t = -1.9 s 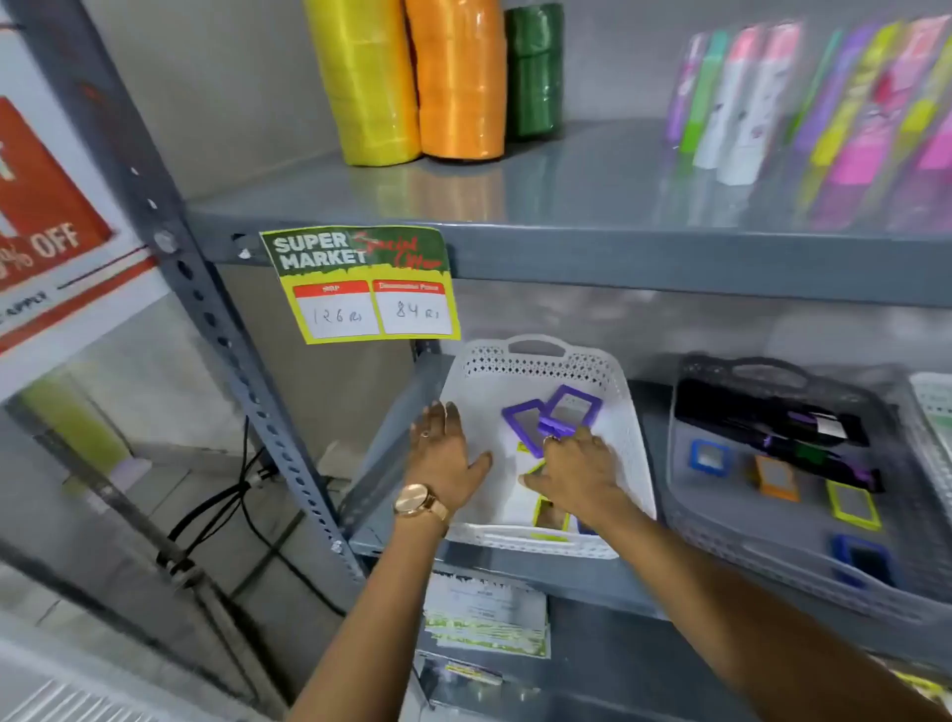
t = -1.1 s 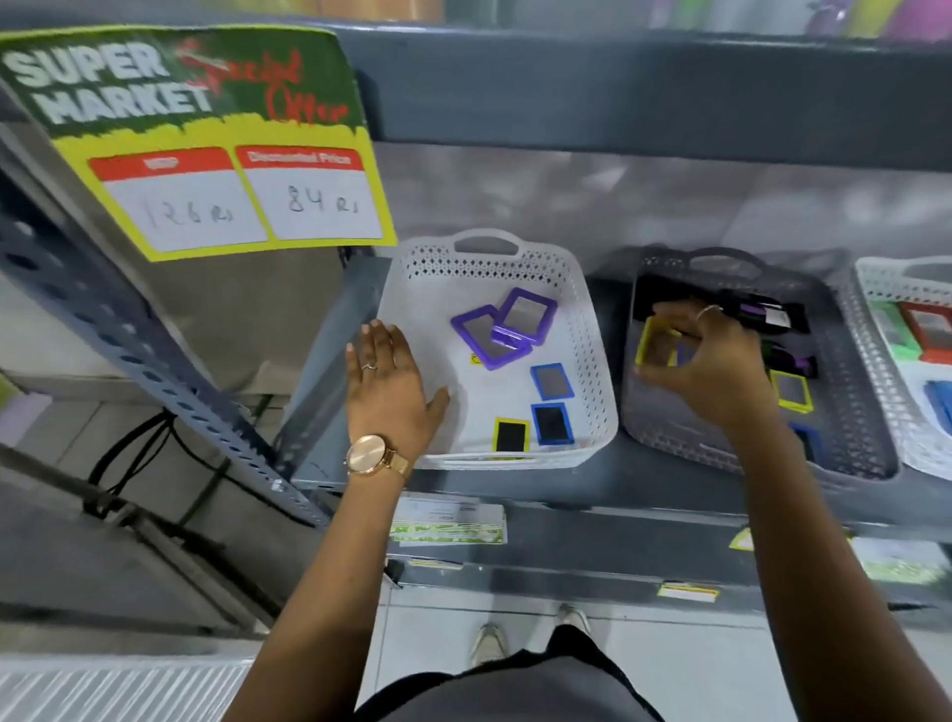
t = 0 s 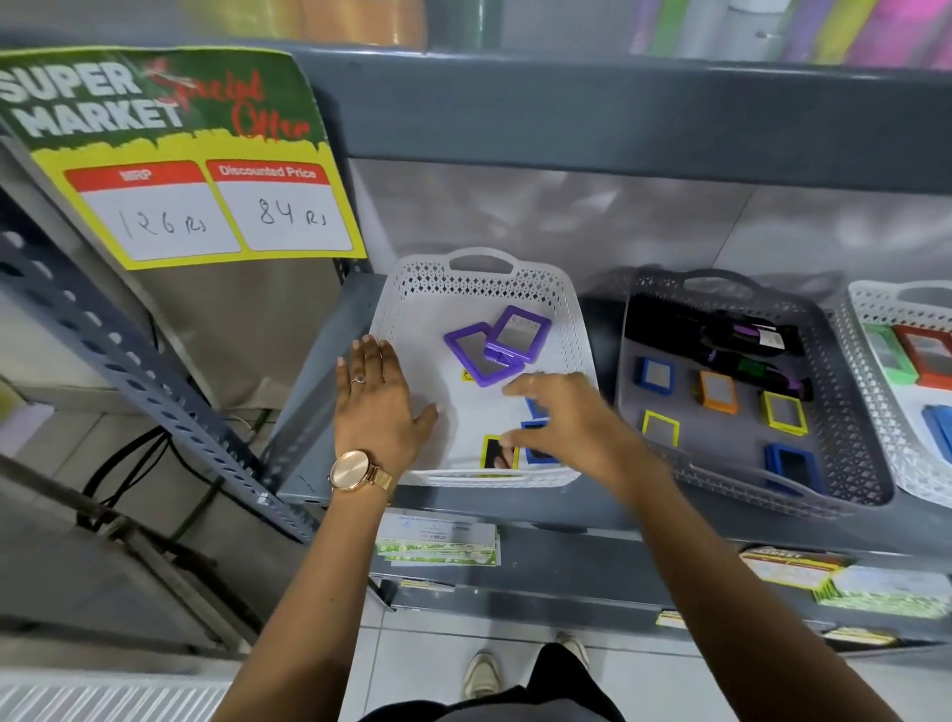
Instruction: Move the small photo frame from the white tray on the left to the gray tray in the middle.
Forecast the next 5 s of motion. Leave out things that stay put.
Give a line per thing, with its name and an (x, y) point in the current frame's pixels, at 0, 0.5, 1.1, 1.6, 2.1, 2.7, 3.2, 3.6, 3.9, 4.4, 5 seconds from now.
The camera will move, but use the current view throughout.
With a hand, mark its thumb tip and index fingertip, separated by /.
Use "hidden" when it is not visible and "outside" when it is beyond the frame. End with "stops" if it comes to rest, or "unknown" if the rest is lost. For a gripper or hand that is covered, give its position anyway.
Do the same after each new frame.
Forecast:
small yellow photo frame: (500, 454) (494, 448) (565, 363) (660, 421) stops
small blue photo frame: (540, 445) (540, 445) (540, 445) (540, 445) (540, 445) (541, 440) (538, 436) (691, 397) (721, 442) (722, 450) (722, 450)
right hand: (505, 442)/(505, 388) (496, 447)/(486, 436) (554, 386)/(550, 342) (661, 434)/(656, 409) (655, 411)/(653, 368) (547, 463)/(522, 414) (543, 461)/(514, 411) (683, 421)/(668, 365) (728, 446)/(705, 422) (716, 405)/(682, 358) (547, 409)/(530, 395)

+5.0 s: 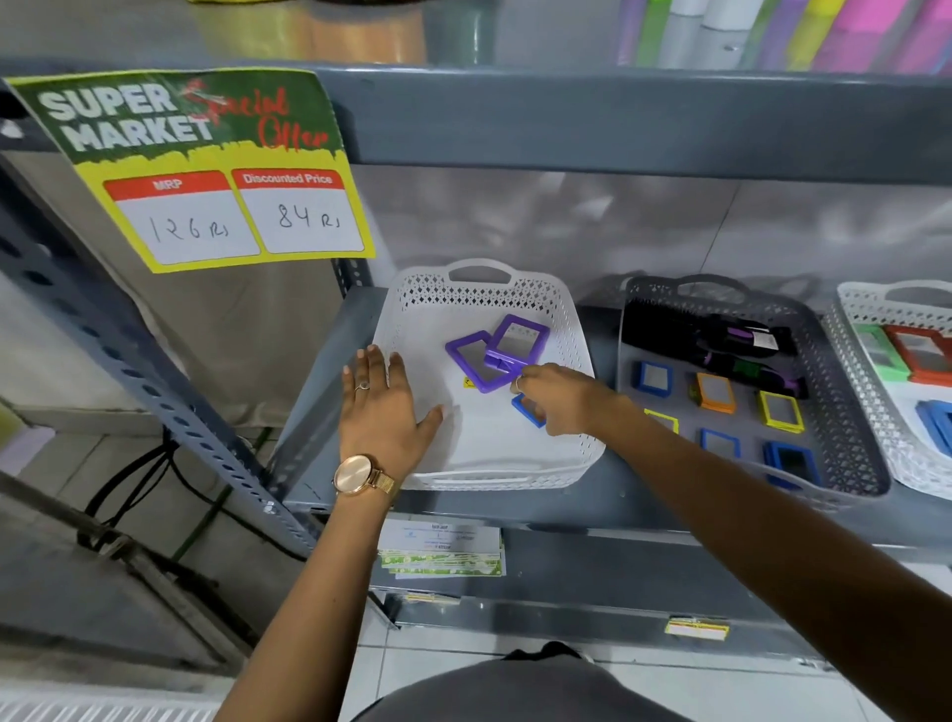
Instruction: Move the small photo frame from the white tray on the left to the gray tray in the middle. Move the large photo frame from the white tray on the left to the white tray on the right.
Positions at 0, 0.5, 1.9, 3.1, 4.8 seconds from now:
small blue photo frame: (530, 408) (690, 351) hidden (720, 447) (720, 447)
large purple photo frame: (518, 342) (518, 342) (497, 342) (894, 321) hidden
left hand: (441, 401)/(390, 350) (441, 400)/(389, 351) (442, 398)/(385, 350) (697, 399)/(653, 355) (643, 394)/(588, 347)
right hand: (547, 412)/(530, 399) (680, 387)/(677, 336) (499, 383)/(504, 341) (834, 376)/(845, 299) (506, 369)/(479, 338)

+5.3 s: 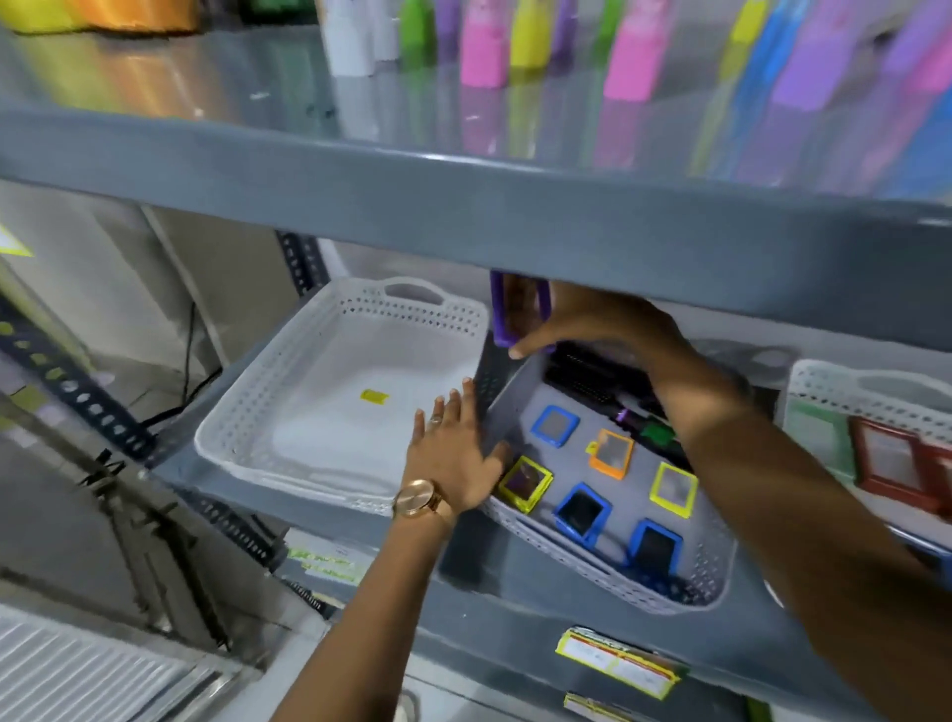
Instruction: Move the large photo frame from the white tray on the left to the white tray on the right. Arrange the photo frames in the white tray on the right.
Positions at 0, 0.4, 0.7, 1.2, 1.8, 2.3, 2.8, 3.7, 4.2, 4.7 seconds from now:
large purple photo frame: (545, 433) (690, 489) (815, 537) (824, 544) (824, 544) (824, 544) (824, 544) (824, 544) (861, 579) (846, 575)
gray perforated plastic tray: (617, 469) (617, 469) (617, 469) (614, 461) (621, 456) (632, 459) stops
large blue photo frame: hidden (915, 583) (915, 583) (915, 583) (915, 583) (915, 583) (915, 583) (915, 583) outside outside
left hand: (505, 441)/(466, 375) (508, 443)/(465, 382) (504, 445)/(473, 390) (548, 440)/(533, 378) (557, 478)/(516, 400) (570, 482)/(526, 403) (924, 662)/(857, 460) outside/(937, 519) outside/(930, 592) (909, 639)/(921, 533)

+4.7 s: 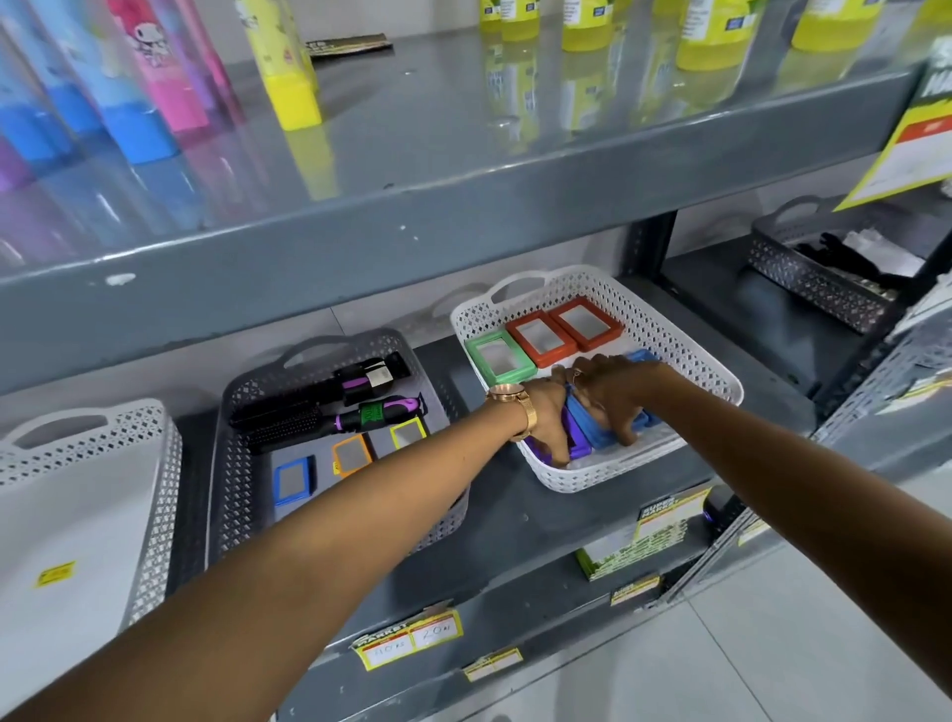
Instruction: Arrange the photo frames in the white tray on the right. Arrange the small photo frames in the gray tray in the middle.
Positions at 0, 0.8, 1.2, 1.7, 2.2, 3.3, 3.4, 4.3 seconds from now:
large purple photo frame: (562, 436) (559, 434) (564, 445) (562, 436) (563, 430) (532, 429) stops
large blue photo frame: (601, 418) (596, 406) (616, 405) (596, 405) (588, 411) (574, 411) stops
left hand: (569, 466)/(559, 387) (562, 461)/(548, 359) (616, 452)/(591, 345) (579, 464)/(563, 342) (573, 461)/(550, 347) (301, 566)/(326, 518) (303, 563)/(320, 523) (312, 564)/(325, 506)
right hand: (632, 443)/(575, 382) (644, 434)/(584, 340) (672, 422)/(618, 363) (660, 433)/(595, 352) (621, 437)/(578, 383) (374, 532)/(339, 518) (376, 523)/(340, 518) (368, 529)/(336, 525)

